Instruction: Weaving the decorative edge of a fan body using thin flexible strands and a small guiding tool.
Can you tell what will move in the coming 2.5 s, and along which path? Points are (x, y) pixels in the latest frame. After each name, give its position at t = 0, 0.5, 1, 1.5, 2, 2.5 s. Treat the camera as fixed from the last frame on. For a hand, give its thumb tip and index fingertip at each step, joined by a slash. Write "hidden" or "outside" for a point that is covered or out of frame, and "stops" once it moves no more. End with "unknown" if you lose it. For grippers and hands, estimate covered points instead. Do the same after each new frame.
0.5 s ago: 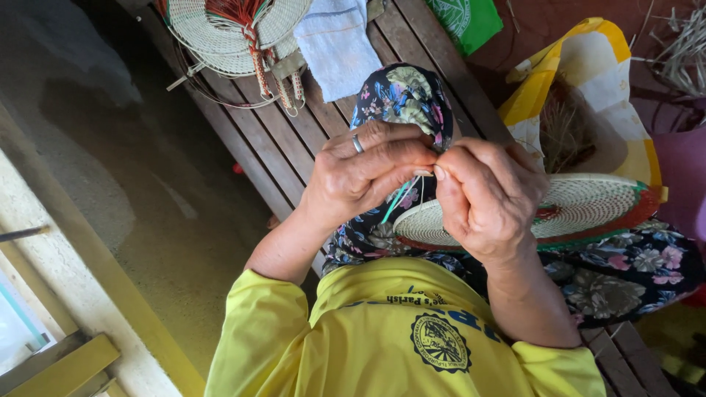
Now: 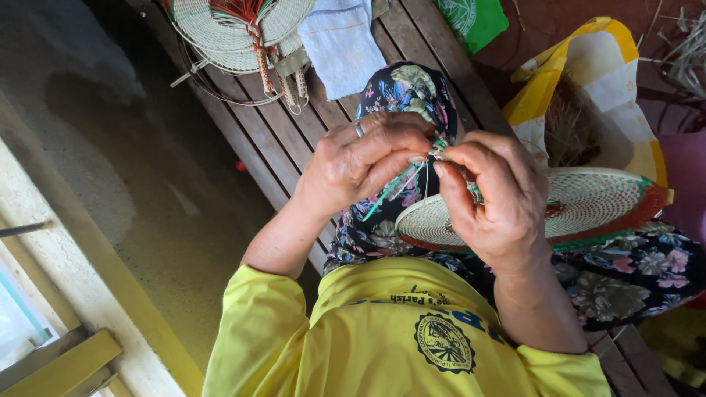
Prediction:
woven fan with red and green trim: (556, 207) (548, 195) (545, 189) (551, 185) (557, 186) (557, 187)
left hand: (419, 154)/(430, 147) (411, 142)/(421, 135) (402, 139)/(424, 133) (403, 139)/(411, 129) (410, 139)/(415, 125) (405, 136)/(419, 123)
right hand: (443, 156)/(449, 151) (440, 142)/(428, 140) (434, 140)/(428, 134) (435, 141)/(443, 137) stops

